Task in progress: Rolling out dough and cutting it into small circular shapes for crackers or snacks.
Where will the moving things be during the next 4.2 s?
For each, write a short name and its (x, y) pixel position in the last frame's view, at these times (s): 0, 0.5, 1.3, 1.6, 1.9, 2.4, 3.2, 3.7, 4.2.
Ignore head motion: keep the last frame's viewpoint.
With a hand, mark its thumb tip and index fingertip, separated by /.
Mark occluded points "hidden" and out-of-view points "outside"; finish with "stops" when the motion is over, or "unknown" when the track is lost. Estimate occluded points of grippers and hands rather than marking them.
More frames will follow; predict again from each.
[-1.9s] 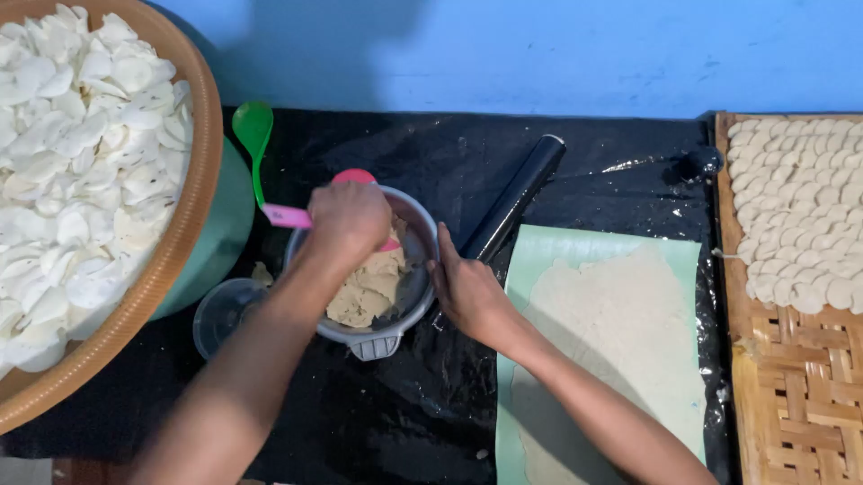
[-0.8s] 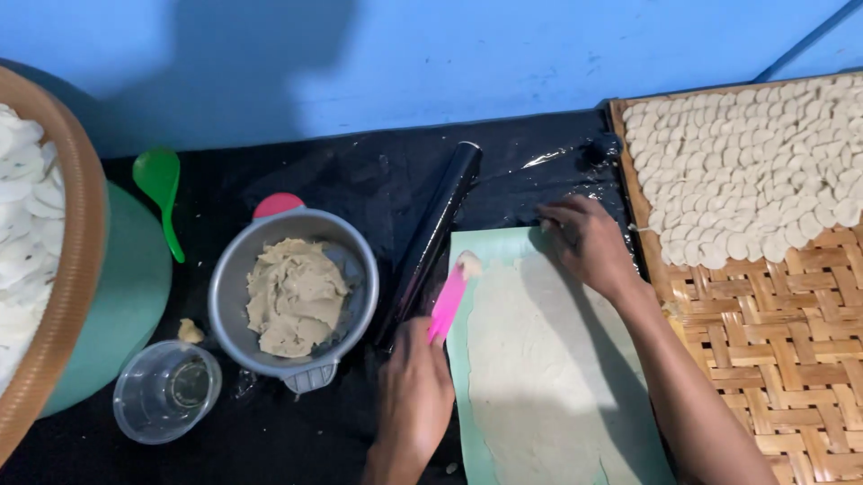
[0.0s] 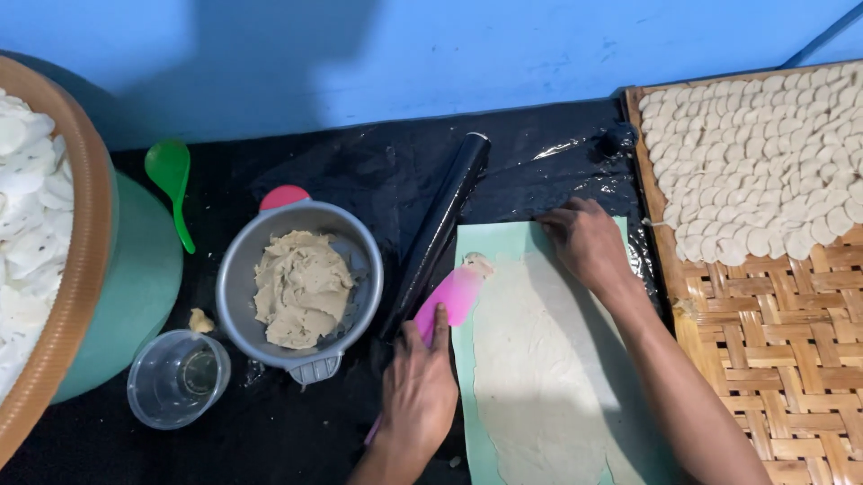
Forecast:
pink spatula: (426, 330) (439, 326) (250, 293) stops
black rolling pin: (436, 234) (436, 234) (436, 234) (433, 226) (456, 225) (483, 266) (497, 303) (491, 293) (505, 309)
gray bowl of dough: (299, 284) (299, 284) (299, 284) (302, 274) (266, 271) stops
left hand: (433, 360)/(433, 297) (449, 350)/(455, 301) (421, 322)/(414, 293) (429, 276)/(407, 232) (421, 282)/(407, 229) (448, 289)/(461, 250) (448, 322)/(446, 282) (460, 314)/(451, 265) (463, 352)/(449, 299)
right hand: (549, 228)/(542, 216) (552, 227)/(542, 217) (550, 244)/(527, 225) (550, 243)/(529, 226) (563, 236)/(543, 214) (531, 239)/(537, 205) (554, 341)/(546, 296) (547, 296)/(557, 249) (564, 345)/(574, 294)

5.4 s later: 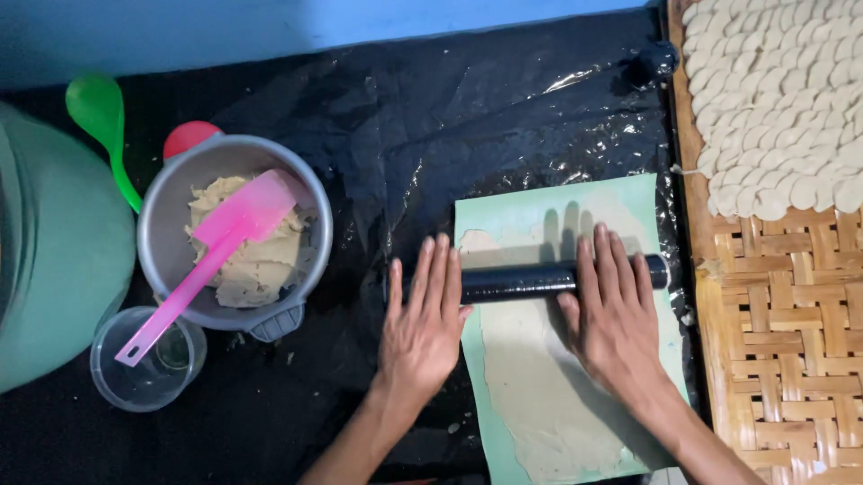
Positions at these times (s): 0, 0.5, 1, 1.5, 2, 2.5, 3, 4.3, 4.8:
black rolling pin: (526, 282) (525, 319) (518, 275) (522, 332) (544, 279) (545, 203) (537, 221) (516, 279) (483, 237)
green mat with dough sheet: (569, 327) (569, 327) (569, 327) (569, 327) (570, 305) (570, 261) stops
left hand: (473, 313)/(447, 251) (467, 349)/(464, 305) (498, 287)/(481, 228) (461, 379)/(475, 325) (484, 325)/(474, 283) (492, 233)/(485, 198) (494, 209)/(476, 148) (482, 303)/(442, 248) (441, 262)/(404, 217)
right hand: (562, 294)/(586, 239) (577, 355)/(585, 312) (568, 247)/(589, 195) (557, 392)/(581, 327) (595, 427)/(571, 353) (547, 354)/(575, 233) (580, 193)/(614, 137) (515, 263)/(515, 208) (429, 172)/(443, 99)

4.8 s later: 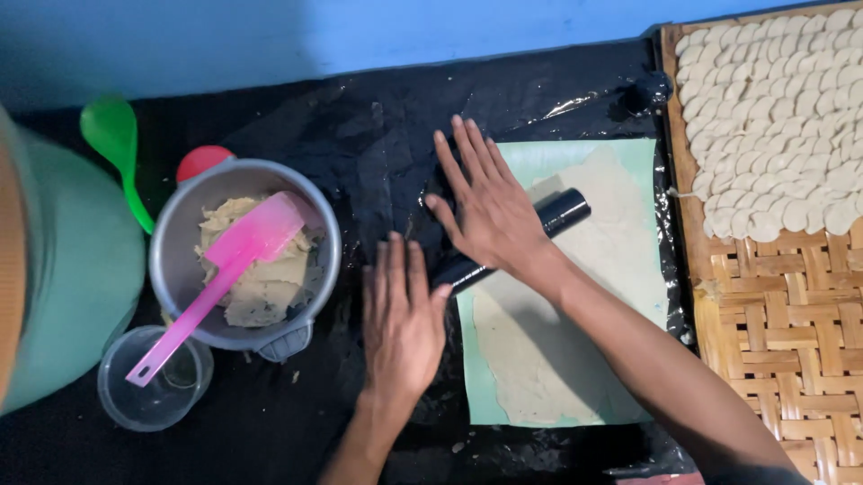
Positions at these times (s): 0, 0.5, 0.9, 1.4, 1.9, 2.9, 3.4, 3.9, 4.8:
black rolling pin: (483, 260) (443, 204) (415, 221) (388, 223) stops
small black round cutter: (653, 89) (653, 89) (653, 89) (574, 167) (503, 239) (511, 234) (506, 242) (514, 236) (544, 229)
green mat with dough sheet: (564, 280) (564, 280) (564, 280) (574, 318) stops
left hand: (441, 286)/(405, 242) (435, 256)/(405, 229) (424, 257)/(391, 238) (473, 208)/(463, 183) (451, 196)/(455, 186) (454, 196)/(455, 189) stops
right hand: (429, 199)/(443, 129) (579, 157)/(577, 127) (578, 168)/(577, 135) (634, 109)/(648, 59) (499, 254)/(527, 224) (503, 246)/(529, 218) (497, 254)/(530, 240) (507, 247)/(534, 229) (531, 238)/(562, 225)

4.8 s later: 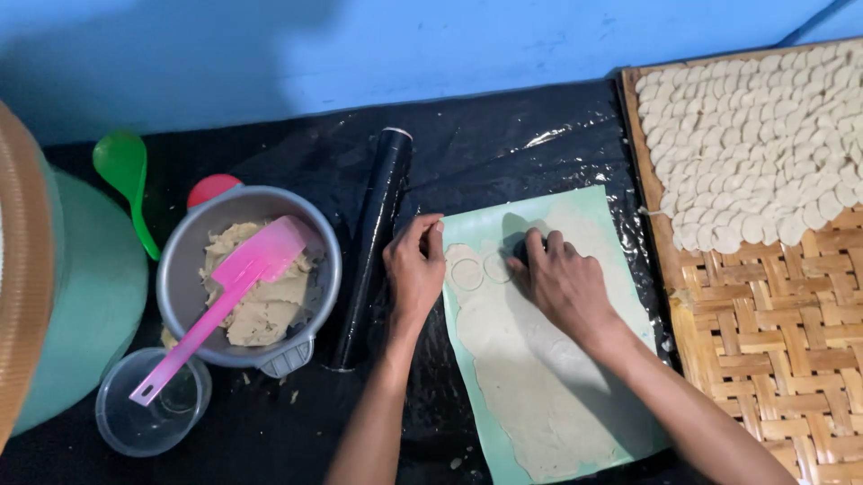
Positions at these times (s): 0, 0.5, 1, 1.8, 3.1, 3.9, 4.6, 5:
small black round cutter: (523, 252) (552, 240) (554, 238) (631, 218) (595, 233) (462, 291) (510, 292) (498, 287)
left hand: (439, 226)/(438, 221) (441, 224)/(440, 218) (440, 226)/(440, 221) (440, 225)/(441, 220) (445, 217)/(444, 212) (447, 208)/(449, 205) stops
right hand: (511, 261)/(539, 248) (540, 246)/(566, 229) (540, 242)/(574, 235) (614, 220)/(646, 208) (582, 236)/(613, 227) (455, 302)/(479, 287) (499, 306)/(525, 276) (487, 298)/(515, 283)

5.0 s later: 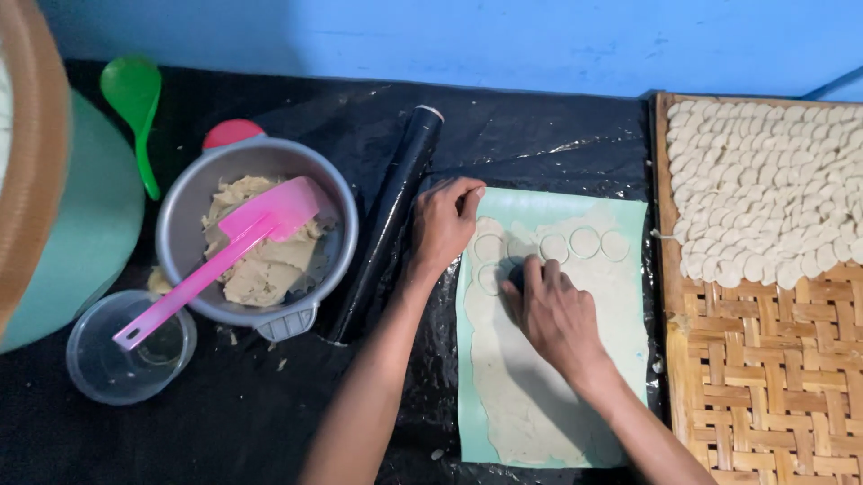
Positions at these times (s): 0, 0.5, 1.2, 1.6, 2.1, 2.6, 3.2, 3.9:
small black round cutter: (519, 276) (540, 270) (560, 276) (562, 274) (597, 273) (593, 269) (634, 274) (624, 273)
right hand: (504, 286)/(534, 275) (528, 277)/(554, 267) (543, 281)/(572, 279) (545, 280)/(579, 269) (579, 279)/(614, 265) (578, 270)/(612, 268) (616, 277)/(655, 268) (606, 273)/(641, 275)

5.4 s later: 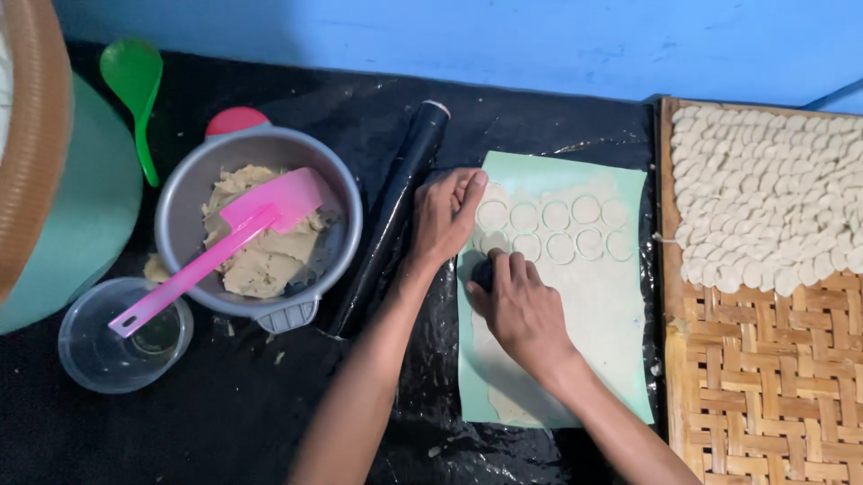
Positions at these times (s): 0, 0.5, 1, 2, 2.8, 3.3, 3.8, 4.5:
small black round cutter: (485, 273) (479, 274) (532, 284) (527, 274) (546, 279) (603, 279) (582, 275) (641, 277)
right hand: (469, 284)/(495, 256) (466, 285)/(490, 265) (516, 292)/(545, 263) (517, 285)/(546, 277) (529, 286)/(560, 278) (587, 281)/(614, 271) (569, 276)/(603, 278) (620, 278)/(650, 277)

